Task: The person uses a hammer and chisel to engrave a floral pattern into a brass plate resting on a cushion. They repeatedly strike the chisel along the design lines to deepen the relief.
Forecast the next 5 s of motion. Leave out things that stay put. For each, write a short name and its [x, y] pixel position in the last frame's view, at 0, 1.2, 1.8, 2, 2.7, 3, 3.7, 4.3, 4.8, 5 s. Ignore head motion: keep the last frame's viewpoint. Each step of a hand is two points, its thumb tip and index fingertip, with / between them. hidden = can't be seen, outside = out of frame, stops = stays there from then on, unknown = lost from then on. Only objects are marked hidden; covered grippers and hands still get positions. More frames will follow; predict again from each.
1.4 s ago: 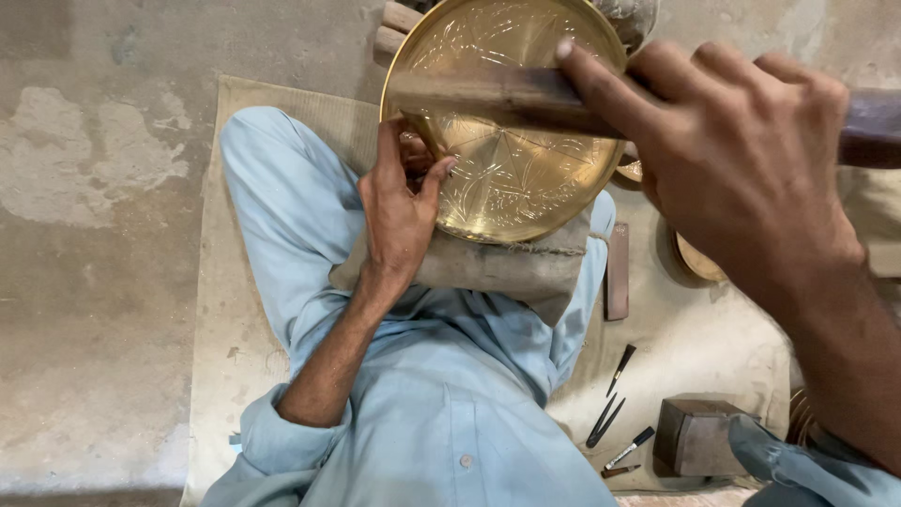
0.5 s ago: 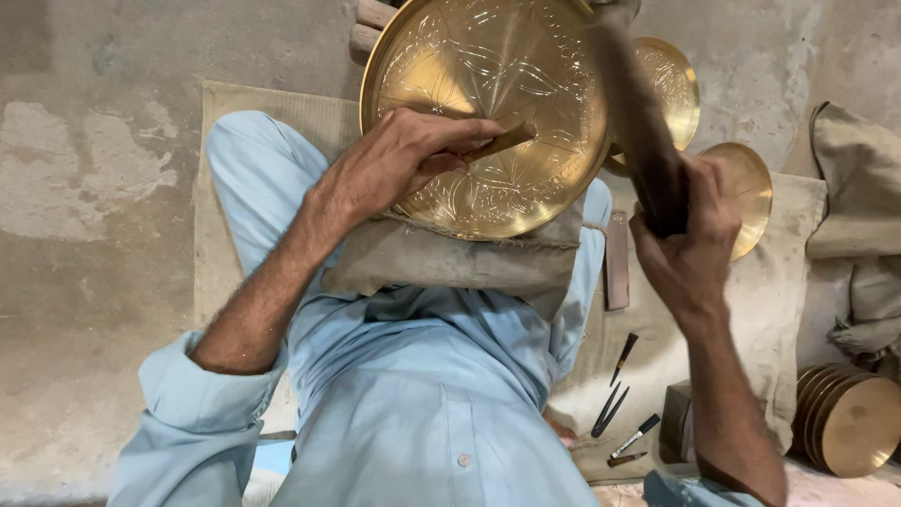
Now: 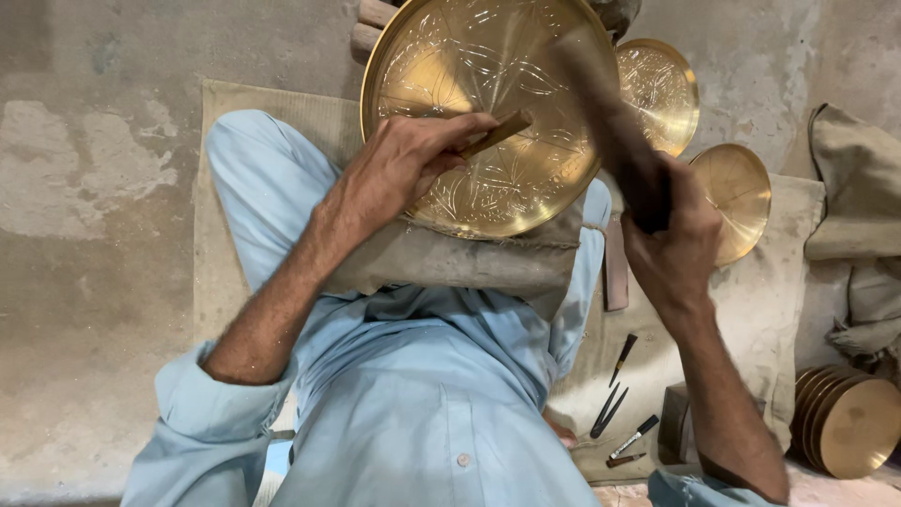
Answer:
wooden mallet stick: [619, 141] [626, 92] [639, 142] [615, 177] [599, 123] [566, 122] [549, 77] [561, 54] [592, 59] [588, 54]
small chisel: [491, 138] [450, 113] [490, 140] [498, 150] [395, 135] [395, 147] [393, 149] [407, 131] [416, 118] [415, 119]
left hand: [462, 165]/[492, 113] [456, 155]/[441, 96] [467, 170]/[491, 121] [465, 170]/[497, 129] [425, 154]/[395, 131] [426, 157]/[382, 133] [426, 158]/[388, 136] [432, 155]/[408, 125] [435, 152]/[415, 118] [433, 152]/[416, 121]
right hand: [636, 206]/[659, 162] [651, 132]/[632, 55] [651, 206]/[683, 164] [635, 229]/[651, 189] [613, 197]/[640, 130] [585, 160]/[577, 84] [557, 70]/[490, 44] [603, 88]/[555, 14] [631, 91]/[596, 15] [620, 90]/[567, 7]

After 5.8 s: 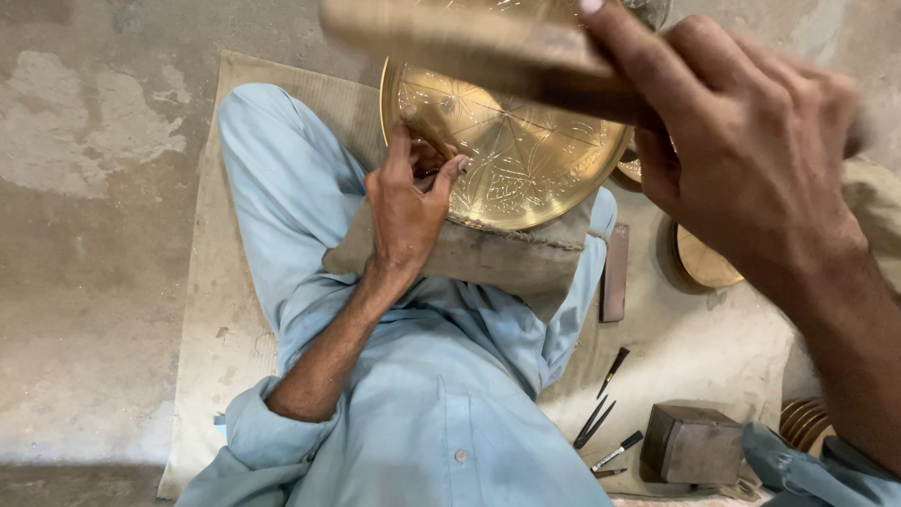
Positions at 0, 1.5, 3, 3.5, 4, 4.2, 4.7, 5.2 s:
wooden mallet stick: [598, 73] [616, 103] [649, 197] [631, 215] [629, 225] [613, 232] [622, 181] [603, 90]
small chisel: [434, 138] [422, 161] [538, 156] [545, 169] [544, 175] [545, 174] [443, 126] [442, 133]
left hand: [463, 156]/[430, 130] [454, 165]/[425, 153] [508, 179]/[550, 133] [510, 182]/[558, 145] [506, 185]/[551, 157] [506, 169]/[550, 150] [461, 163]/[430, 109] [463, 160]/[431, 114]
right hand: [640, 99]/[599, 38] [580, 100]/[502, 61] [634, 265]/[682, 214] [638, 268]/[674, 228] [620, 281]/[658, 250] [613, 296]/[642, 253] [614, 251]/[656, 199] [639, 144]/[640, 47]

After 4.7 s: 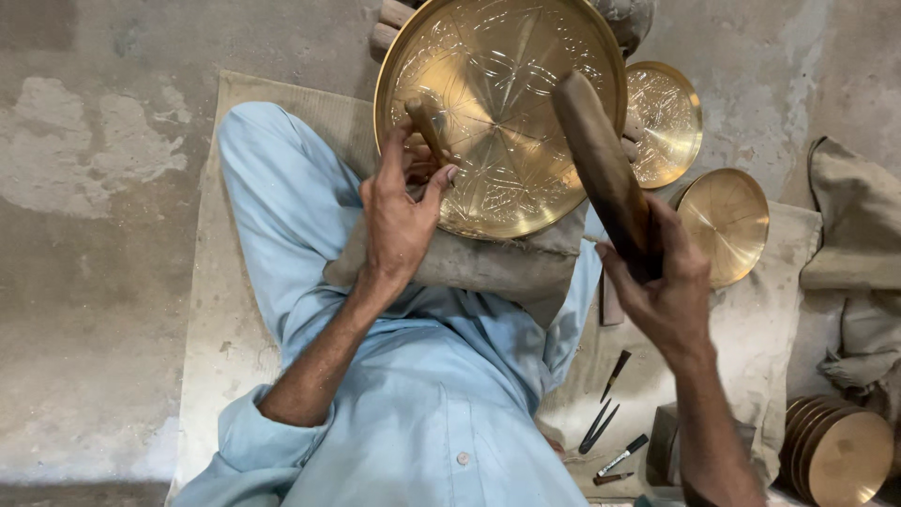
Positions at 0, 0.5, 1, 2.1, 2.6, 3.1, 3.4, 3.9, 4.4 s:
wooden mallet stick: [608, 180] [575, 92] [592, 74] [629, 97] [618, 86] [621, 85] [624, 85] [588, 72] [594, 69]
left hand: [449, 168]/[416, 117] [451, 165]/[417, 122] [452, 163]/[423, 137] [443, 148]/[415, 125] [445, 149]/[417, 120] [450, 150]/[416, 132] [455, 151]/[418, 123] [453, 154]/[399, 107] [462, 150]/[434, 121]
right hand: [604, 250]/[642, 197] [616, 143]/[605, 49] [607, 97]/[558, 30] [643, 103]/[586, 51] [638, 85]/[571, 42] [604, 79]/[516, 30] [596, 97]/[534, 55] [607, 78]/[537, 23] [628, 88]/[570, 16]

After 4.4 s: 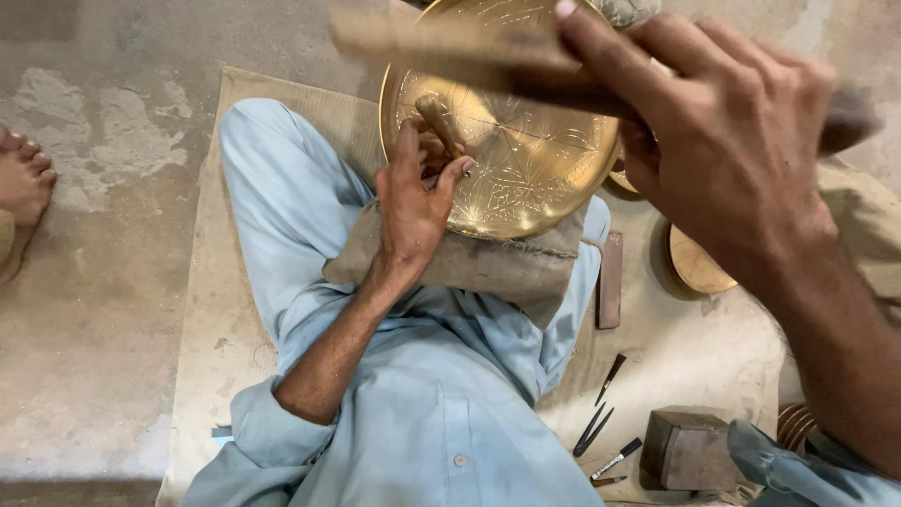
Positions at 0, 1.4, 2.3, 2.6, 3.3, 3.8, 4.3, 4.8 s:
wooden mallet stick: [605, 80] [617, 201] [636, 192] [643, 175] [653, 97] [627, 121] [678, 176] [632, 151]
small chisel: [442, 128] [532, 175] [521, 161] [518, 154] [454, 131] [448, 137] [509, 138] [517, 137]
left hand: [468, 156]/[442, 127] [500, 185]/[537, 155] [493, 180]/[528, 138] [492, 177]/[524, 129] [470, 165]/[451, 126] [467, 159]/[440, 110] [499, 177]/[510, 119] [500, 173]/[516, 124]
right hand: [638, 100]/[585, 28] [646, 251]/[671, 202] [662, 235]/[684, 178] [666, 224]/[684, 161] [678, 126]/[655, 53] [633, 177]/[659, 113] [565, 246]/[581, 235] [629, 225]/[677, 169]

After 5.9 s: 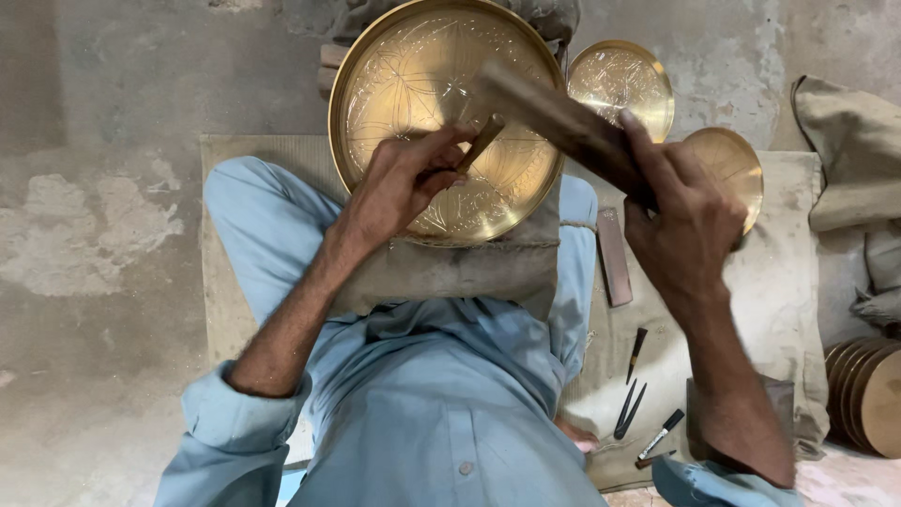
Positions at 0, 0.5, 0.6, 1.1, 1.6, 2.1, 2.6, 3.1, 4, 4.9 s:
wooden mallet stick: [598, 148] [588, 165] [647, 140] [648, 126] [581, 152] [641, 120] [656, 159] [670, 234] [616, 132] [563, 121]
small chisel: [479, 145] [485, 162] [486, 166] [474, 153] [477, 144] [481, 151] [494, 166] [499, 190] [472, 147] [478, 157]
left hand: [462, 178]/[475, 129] [463, 187]/[491, 139] [462, 188]/[490, 141] [456, 184]/[469, 135] [459, 179]/[471, 126] [464, 181]/[479, 127] [469, 188]/[498, 140] [466, 202]/[499, 171] [458, 180]/[467, 130] [463, 183]/[479, 132]
right hand: [644, 186]/[633, 119] [627, 214]/[631, 145] [621, 209]/[667, 137] [627, 199]/[664, 127] [618, 221]/[621, 145] [646, 186]/[685, 116] [635, 218]/[680, 166] [615, 248]/[651, 234] [591, 223]/[636, 182] [601, 195]/[621, 151]

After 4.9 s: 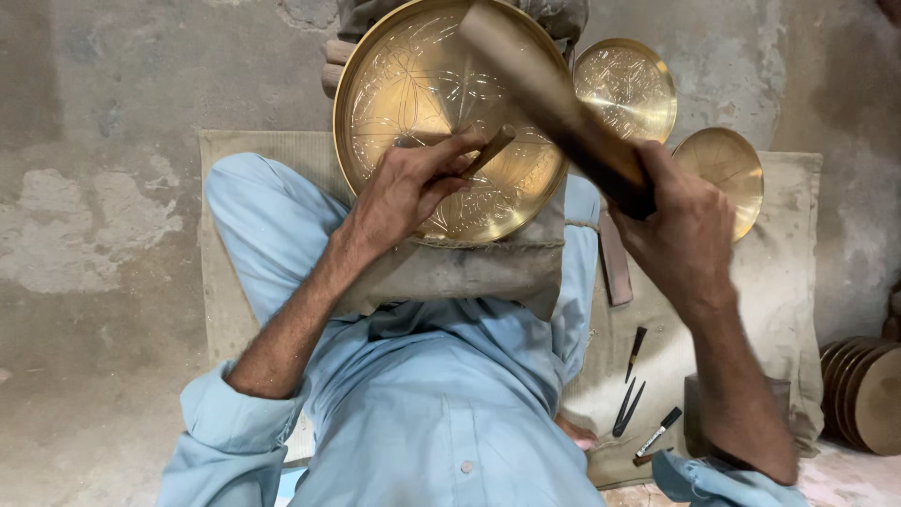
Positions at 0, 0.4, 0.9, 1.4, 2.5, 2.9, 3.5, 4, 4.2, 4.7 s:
wooden mallet stick: [570, 120] [612, 184] [616, 212] [645, 166] [640, 142] [585, 186] [632, 260] [611, 193] [594, 175] [585, 160]
small chisel: [484, 155] [497, 168] [503, 179] [487, 162] [491, 158] [502, 177] [505, 199] [473, 152] stops
left hand: [468, 181]/[485, 130] [471, 192]/[501, 145] [459, 195]/[499, 159] [462, 193]/[484, 145] [470, 187]/[490, 136] [472, 197]/[506, 152] [468, 203]/[512, 179] [459, 184]/[471, 134] stops
right hand: [607, 195]/[629, 151] [588, 225]/[624, 195] [587, 239]/[613, 215] [604, 220]/[635, 192] [638, 202]/[671, 142] [623, 241]/[631, 195] [602, 268]/[630, 251] [611, 252]/[640, 212] [618, 234]/[639, 178] [635, 206]/[623, 149]

